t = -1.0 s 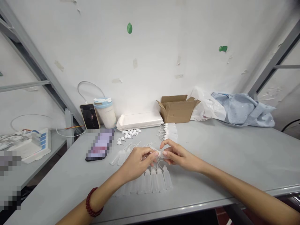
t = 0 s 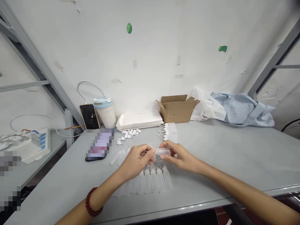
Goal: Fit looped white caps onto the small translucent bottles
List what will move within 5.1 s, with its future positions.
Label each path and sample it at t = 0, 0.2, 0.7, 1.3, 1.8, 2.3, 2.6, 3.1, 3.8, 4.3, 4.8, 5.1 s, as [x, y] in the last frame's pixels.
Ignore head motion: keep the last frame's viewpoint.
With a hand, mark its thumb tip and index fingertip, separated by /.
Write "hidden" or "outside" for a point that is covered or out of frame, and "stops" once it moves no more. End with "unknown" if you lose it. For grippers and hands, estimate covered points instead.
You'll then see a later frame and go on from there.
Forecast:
small translucent bottle: [162, 151] [162, 151] [162, 152] [162, 151] [162, 152] [162, 153] [163, 153] [162, 154] [170, 140] stops
small white cap: [155, 151] [155, 151] [155, 151] [155, 152] [156, 152] [156, 153] [156, 154] [156, 154] [165, 138] stops
left hand: [157, 150]/[155, 159] [157, 150]/[155, 158] [155, 154]/[157, 156] [157, 151]/[155, 162] [157, 155]/[157, 160] [158, 155]/[155, 162] [159, 154]/[153, 167] [160, 156]/[150, 169] [120, 138]/[122, 138] [118, 142]/[121, 141] [118, 143]/[122, 143] [119, 142]/[121, 146]
right hand: [161, 156]/[160, 152] [162, 153]/[160, 152] [163, 153]/[167, 159] [161, 155]/[162, 159] [163, 153]/[162, 159] [162, 153]/[160, 160] [162, 154]/[160, 161] [163, 154]/[163, 162] [171, 133]/[165, 133] [174, 129]/[171, 125] [174, 130]/[170, 126] [172, 134]/[170, 134]

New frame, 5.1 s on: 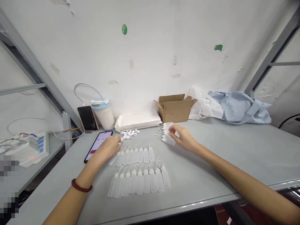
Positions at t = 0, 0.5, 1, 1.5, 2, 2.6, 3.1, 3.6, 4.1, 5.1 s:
small translucent bottle: [166, 178] [166, 178] [170, 178] [168, 158] [170, 151] [163, 147] [164, 143] [161, 145] [157, 150] [158, 151]
small white cap: [120, 143] [144, 146] [149, 151] [149, 152] [146, 148] [140, 156] [141, 154] [142, 159] [136, 153] hidden
left hand: [118, 143]/[120, 147] [144, 149]/[148, 145] [150, 152]/[153, 152] [152, 150]/[152, 151] [147, 144]/[148, 143] [151, 148]/[150, 153] [154, 153]/[154, 156] [157, 157]/[157, 162] [148, 149]/[149, 152] [151, 155]/[153, 158]
right hand: [170, 133]/[168, 133] [167, 174]/[162, 174] [169, 180]/[167, 183] [163, 161]/[162, 164] [166, 151]/[163, 155] [159, 157]/[161, 156] [161, 151]/[161, 152] [161, 155]/[160, 156] [161, 158]/[155, 159] [160, 158]/[156, 147]

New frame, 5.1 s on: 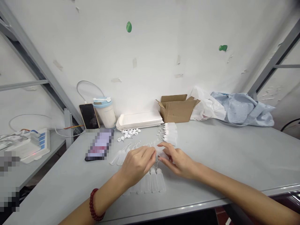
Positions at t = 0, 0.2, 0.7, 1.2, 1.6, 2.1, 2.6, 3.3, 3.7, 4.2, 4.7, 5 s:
small translucent bottle: [160, 151] [160, 151] [163, 151] [161, 159] [160, 159] [161, 159] [162, 159] [164, 155] [163, 156] [163, 156] [163, 156] [162, 152]
left hand: [153, 155]/[155, 157] [154, 155]/[154, 161] [151, 153]/[155, 151] [155, 148]/[153, 146] [157, 152]/[157, 145] [157, 153]/[156, 137] [157, 149]/[155, 142] [155, 146]/[155, 143] [156, 150]/[153, 139] [157, 148]/[155, 157] [158, 150]/[158, 157] [155, 148]/[153, 159]
right hand: [161, 158]/[158, 147] [161, 158]/[157, 147] [162, 154]/[159, 146] [160, 158]/[156, 155] [159, 158]/[156, 155] [162, 155]/[163, 150] [164, 154]/[163, 148] [165, 149]/[164, 146] [165, 150]/[164, 147] [164, 151]/[164, 148] [163, 151]/[164, 148] [161, 154]/[161, 150]

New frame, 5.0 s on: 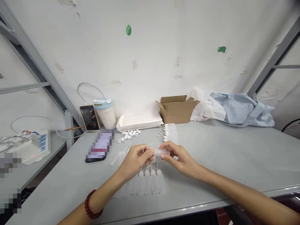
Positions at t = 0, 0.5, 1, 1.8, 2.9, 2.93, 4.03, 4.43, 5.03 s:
small translucent bottle: [162, 153] [161, 153] [160, 152] [161, 152] [161, 153] [161, 154] [169, 141] stops
small white cap: [155, 153] [155, 154] [154, 153] [154, 152] [155, 153] [155, 154] [165, 139] stops
small white cap: [120, 141] [120, 141] [120, 141] [120, 141] [120, 141] [120, 141] [123, 140] [124, 140] [133, 140]
left hand: [155, 150]/[153, 160] [157, 154]/[156, 159] [156, 148]/[156, 162] [156, 148]/[154, 162] [157, 153]/[157, 165] [157, 153]/[157, 165] [121, 140]/[124, 140] [120, 142]/[123, 143] [136, 141]/[135, 140]
right hand: [161, 155]/[161, 151] [163, 147]/[162, 155] [163, 155]/[159, 150] [162, 155]/[159, 151] [163, 156]/[159, 156] [163, 156]/[159, 157] [171, 135]/[167, 132] [172, 136]/[169, 134] [163, 152]/[167, 155]

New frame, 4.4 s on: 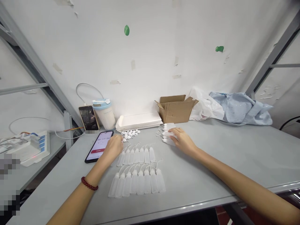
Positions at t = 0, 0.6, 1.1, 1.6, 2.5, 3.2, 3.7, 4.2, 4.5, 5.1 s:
small translucent bottle: [160, 181] [160, 181] [165, 182] [164, 166] [159, 160] [161, 155] [162, 154] [162, 154] [161, 153] [163, 156]
small white cap: [123, 140] [133, 140] [145, 149] [150, 152] [154, 154] [154, 154] [154, 153] [154, 154] stops
left hand: [120, 142]/[122, 143] [136, 141]/[135, 140] [148, 149]/[146, 149] [154, 152]/[152, 154] [155, 155]/[158, 153] [155, 154]/[156, 156] [156, 156]/[156, 154] [157, 155]/[157, 154] [158, 157]/[156, 153] [159, 155]/[158, 165]
right hand: [171, 136]/[168, 133] [163, 152]/[167, 155] [164, 186]/[162, 188] [165, 170]/[162, 175] [164, 169]/[162, 174] [162, 157]/[157, 151] [163, 153]/[159, 154] [162, 149]/[161, 152] stops

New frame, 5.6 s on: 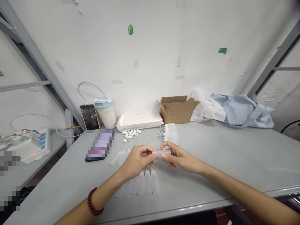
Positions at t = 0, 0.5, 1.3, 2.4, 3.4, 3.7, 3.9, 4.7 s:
left hand: [159, 154]/[158, 156] [159, 154]/[158, 155] [158, 151]/[156, 164] [157, 152]/[155, 161] [158, 153]/[156, 165] [156, 155]/[155, 164] [155, 158]/[159, 161] [158, 156]/[155, 169]
right hand: [162, 155]/[161, 152] [162, 155]/[159, 154] [163, 153]/[160, 152] [164, 150]/[161, 152] [164, 151]/[161, 153] [163, 150]/[163, 157] [164, 150]/[166, 159] [164, 150]/[165, 159]

